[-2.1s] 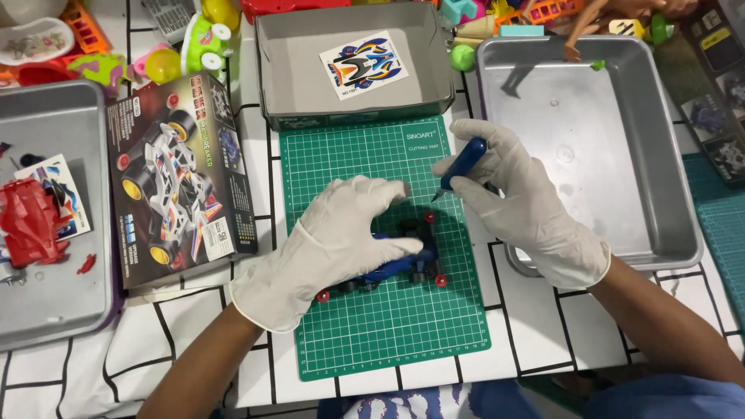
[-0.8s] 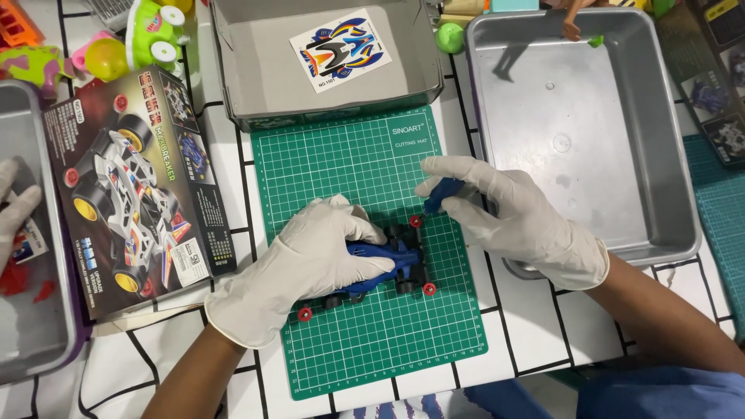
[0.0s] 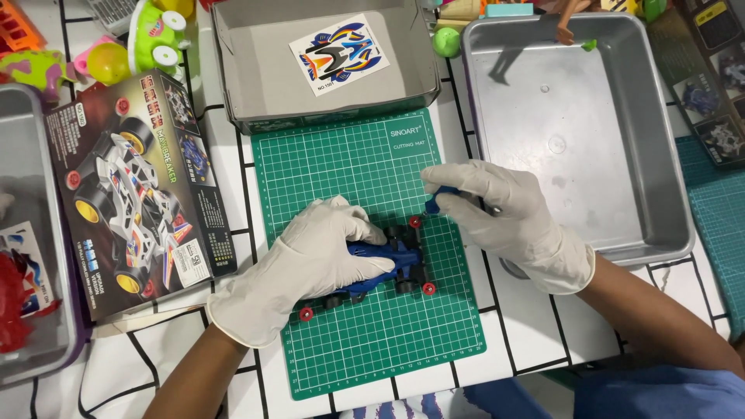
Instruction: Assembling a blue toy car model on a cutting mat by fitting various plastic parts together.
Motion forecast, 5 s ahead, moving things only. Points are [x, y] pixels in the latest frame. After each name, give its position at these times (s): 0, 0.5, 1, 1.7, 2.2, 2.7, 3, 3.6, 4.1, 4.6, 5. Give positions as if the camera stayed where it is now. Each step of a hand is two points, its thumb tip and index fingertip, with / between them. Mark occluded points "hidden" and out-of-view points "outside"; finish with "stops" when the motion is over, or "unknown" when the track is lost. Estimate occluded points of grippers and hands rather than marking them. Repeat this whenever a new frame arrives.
blue toy car model: [365, 263] [365, 263] [367, 262] [373, 264] [354, 227] stops
blue-handled screwdriver: [440, 200] [438, 195] [434, 205] [474, 188] [441, 251] [439, 228] [439, 234] [430, 248] [421, 256] [429, 256] [437, 257]
left hand: [381, 263]/[379, 248] [386, 260]/[380, 250] [373, 261]/[372, 247] [392, 300]/[394, 240] [366, 246]/[378, 205] [354, 252]/[375, 206] [352, 249]/[375, 205] [356, 246]/[374, 205] stops
right hand: [439, 196]/[425, 169] [436, 200]/[429, 168] [433, 208]/[417, 177] [467, 191]/[471, 148] [448, 257]/[442, 215] [440, 239]/[452, 195] [442, 247]/[453, 204] [437, 253]/[426, 230] [432, 262]/[432, 254] [427, 258]/[428, 258] [446, 234]/[436, 223]

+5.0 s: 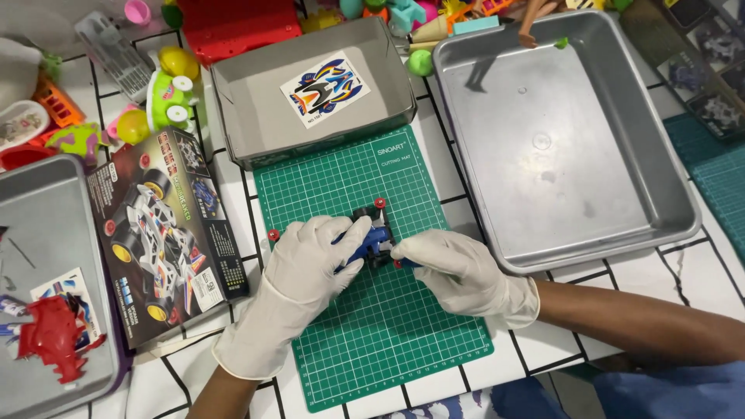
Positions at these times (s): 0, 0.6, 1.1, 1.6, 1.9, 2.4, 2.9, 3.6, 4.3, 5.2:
blue toy car model: [347, 244] [347, 245] [335, 251] [334, 229] [357, 246] [365, 247] [367, 241] [369, 240] [363, 238] [362, 232]
blue-handled screwdriver: [410, 262] [417, 284] [427, 275] [432, 253] [433, 255] [431, 257] [419, 256] [424, 268] [384, 278] [321, 285]
left hand: [357, 262]/[367, 223] [358, 261]/[367, 223] [332, 263]/[325, 197] [347, 249]/[308, 219] [336, 245]/[320, 218] [360, 244]/[373, 211] [368, 248]/[381, 216] [364, 247]/[382, 216] [361, 244]/[377, 210] [363, 257]/[378, 209]
right hand: [418, 240]/[403, 231] [399, 269]/[396, 247] [419, 259]/[424, 248] [426, 246]/[441, 209] [434, 245]/[451, 202] [434, 257]/[442, 206] [422, 265]/[419, 218] [422, 272]/[415, 245] [403, 282]/[402, 247] [348, 281]/[328, 259]

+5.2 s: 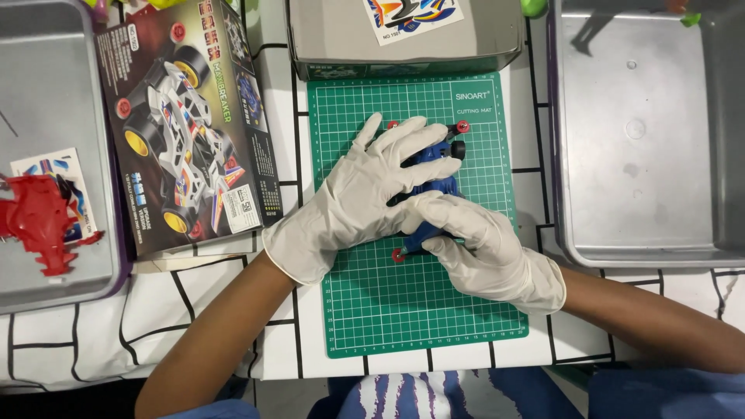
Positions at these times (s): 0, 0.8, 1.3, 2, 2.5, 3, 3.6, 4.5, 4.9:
blue toy car model: [431, 184] [433, 180] [438, 199] [419, 212] [416, 202] [416, 202] [427, 213] [440, 269] [452, 250]
blue-handled screwdriver: [421, 236] [405, 281] [493, 209] [320, 219] outside outside [21, 258] stops
open gray cardboard box with sticker sheet: [405, 23] [405, 23] [405, 23] [405, 23] [405, 23] [405, 23] [405, 23] [418, 77] [398, 225]
left hand: [430, 212]/[457, 163] [438, 200]/[460, 160] [428, 174]/[445, 144] [322, 227]/[330, 225] outside [9, 239]/[7, 259] [289, 111]/[301, 56] [312, 163]/[309, 167] [293, 304]/[292, 309]
right hand: [426, 236]/[423, 207] [379, 283]/[389, 265] [483, 236]/[497, 236] [436, 295]/[426, 225] [454, 254]/[447, 192] [490, 198]/[442, 168] [466, 209]/[408, 180] [453, 299]/[443, 248] [473, 296]/[460, 212]

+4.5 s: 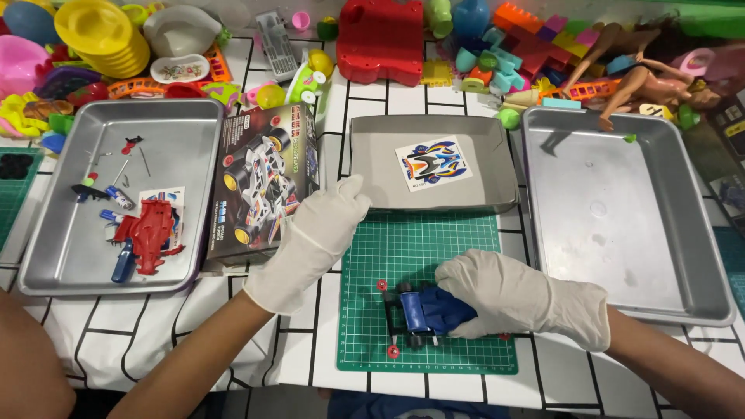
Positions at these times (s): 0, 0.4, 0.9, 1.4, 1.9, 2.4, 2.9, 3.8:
blue toy car model: [445, 312] [451, 280] [412, 289] [415, 287] [419, 288] [426, 299] [437, 309] [456, 281]
open gray cardboard box with sticker sheet: [432, 163] [409, 261] [421, 280] [424, 275] [417, 283] [420, 305] [418, 310] [452, 297]
left hand: [352, 212]/[350, 214] [327, 303]/[325, 310] [347, 351]/[322, 289] [351, 344]/[316, 282] [353, 331]/[322, 295] [387, 313]/[307, 283] [371, 284]/[340, 276] [456, 274]/[383, 250]
right hand: [454, 336]/[447, 291] [465, 311]/[455, 246] [432, 318]/[428, 241] [550, 347]/[543, 285] [515, 332]/[522, 285] [489, 333]/[498, 272] [522, 333]/[510, 307] [493, 287]/[567, 262]

